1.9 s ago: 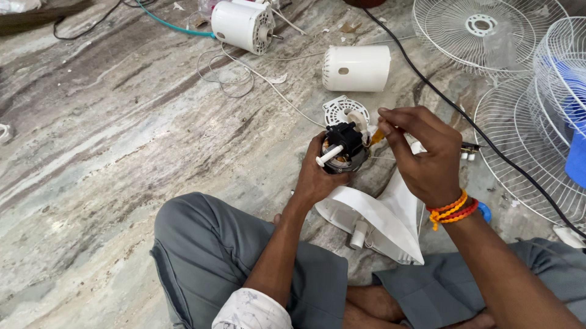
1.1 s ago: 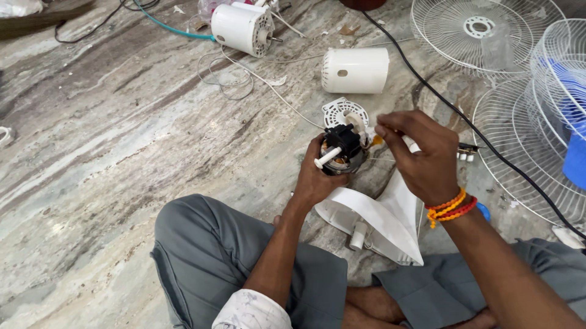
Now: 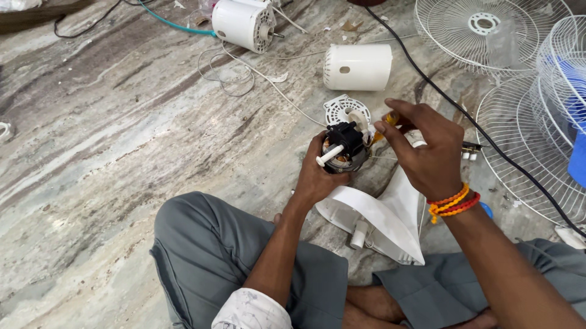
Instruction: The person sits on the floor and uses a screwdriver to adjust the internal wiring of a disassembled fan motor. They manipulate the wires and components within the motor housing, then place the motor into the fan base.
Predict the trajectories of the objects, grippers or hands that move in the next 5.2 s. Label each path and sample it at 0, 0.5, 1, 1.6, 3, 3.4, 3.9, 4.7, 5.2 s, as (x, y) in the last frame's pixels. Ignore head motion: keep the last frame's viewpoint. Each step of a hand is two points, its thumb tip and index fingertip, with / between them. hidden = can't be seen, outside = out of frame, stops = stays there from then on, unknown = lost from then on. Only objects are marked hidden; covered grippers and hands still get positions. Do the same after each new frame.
fan motor with black gearbox: (344, 147) (344, 147) (345, 148) (344, 148) (349, 151) (357, 153) (349, 150) stops
yellow-handled screwdriver: (378, 135) (378, 136) (375, 132) (382, 136) (386, 140) (389, 147) (390, 143) (390, 144) (391, 137)
left hand: (353, 175)/(331, 131) (354, 175)/(332, 132) (354, 175)/(332, 131) (355, 176)/(331, 132) (353, 179)/(338, 139) (357, 178)/(345, 139) (355, 178)/(341, 141) (352, 179)/(339, 140) (351, 176)/(340, 134)
right hand: (381, 124)/(385, 105) (380, 123)/(385, 108) (378, 119)/(376, 102) (382, 120)/(392, 111) (393, 130)/(393, 112) (386, 131)/(392, 118) (395, 138)/(397, 116) (389, 133)/(393, 114) (388, 123)/(395, 102)

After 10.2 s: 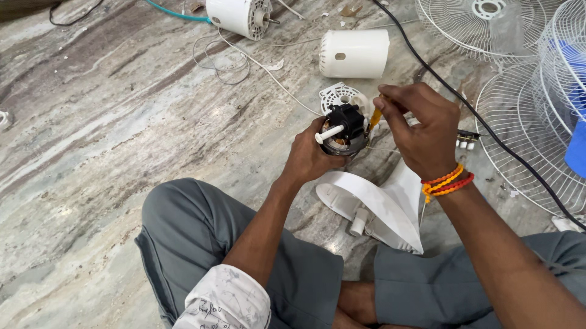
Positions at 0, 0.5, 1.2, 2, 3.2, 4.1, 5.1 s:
right hand: (380, 102)/(383, 87) (378, 99)/(378, 86) (371, 101)/(377, 87) (371, 102)/(374, 92) (388, 98)/(387, 81) (371, 106)/(361, 90) (382, 104)/(390, 86)

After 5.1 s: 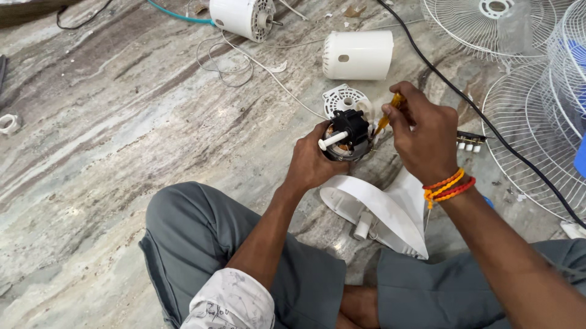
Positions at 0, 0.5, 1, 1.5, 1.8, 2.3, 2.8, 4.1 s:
yellow-handled screwdriver: (385, 119) (383, 117) (373, 116) (377, 118) (378, 119) (381, 119) (383, 121) (378, 116)
right hand: (385, 106)/(392, 88) (380, 107)/(389, 86) (372, 105)/(372, 85) (376, 107)/(376, 91) (378, 106)/(381, 90) (379, 100)/(387, 94) (381, 96)/(399, 98) (380, 102)/(383, 85)

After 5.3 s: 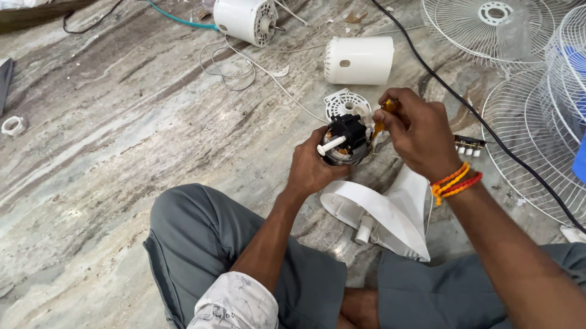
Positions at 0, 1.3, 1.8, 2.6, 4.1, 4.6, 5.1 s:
fan motor with black gearbox: (346, 141) (341, 139) (340, 143) (339, 140) (353, 148) (349, 156) (345, 154)
yellow-handled screwdriver: (380, 124) (466, 149) (447, 194) hidden (438, 174) stops
white plastic fan base: (389, 210) (389, 210) (389, 210) (389, 210) (409, 207) (402, 214) (398, 211)
left hand: (348, 169)/(332, 127) (350, 165)/(325, 125) (347, 172)/(324, 134) (350, 168)/(325, 136) (315, 133)/(312, 130) (347, 171)/(332, 145) (341, 163)/(331, 142)
right hand: (376, 114)/(384, 102) (450, 130)/(465, 120) (436, 175)/(442, 169) (391, 134)/(392, 140) (381, 124)/(396, 123) (366, 147)/(375, 143) (362, 150)/(372, 136)

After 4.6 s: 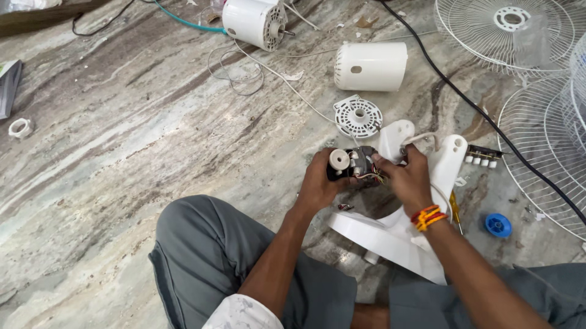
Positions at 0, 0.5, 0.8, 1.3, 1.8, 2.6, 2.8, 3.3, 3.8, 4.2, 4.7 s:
fan motor with black gearbox: (357, 166) (353, 165) (351, 165) (350, 164) (348, 163) (346, 166) (346, 165) (347, 165) (346, 165) (346, 166) (338, 163)
left hand: (355, 182)/(340, 155) (349, 173)/(339, 152) (346, 174)/(339, 150) (344, 174)/(340, 145) (346, 168)/(341, 147) (316, 154)/(329, 141) (330, 170)/(333, 144) (342, 177)/(332, 149) (343, 177)/(332, 151) (344, 176)/(334, 153) (333, 169)/(323, 148)
right hand: (375, 158)/(384, 154) (371, 161)/(381, 147) (371, 163)/(380, 153) (369, 168)/(374, 148) (369, 169)/(376, 151) (370, 172)/(374, 149) (369, 172)/(374, 149) (369, 173)/(375, 148) (369, 169)/(377, 153) (372, 176)/(386, 154) (473, 157)/(469, 152)

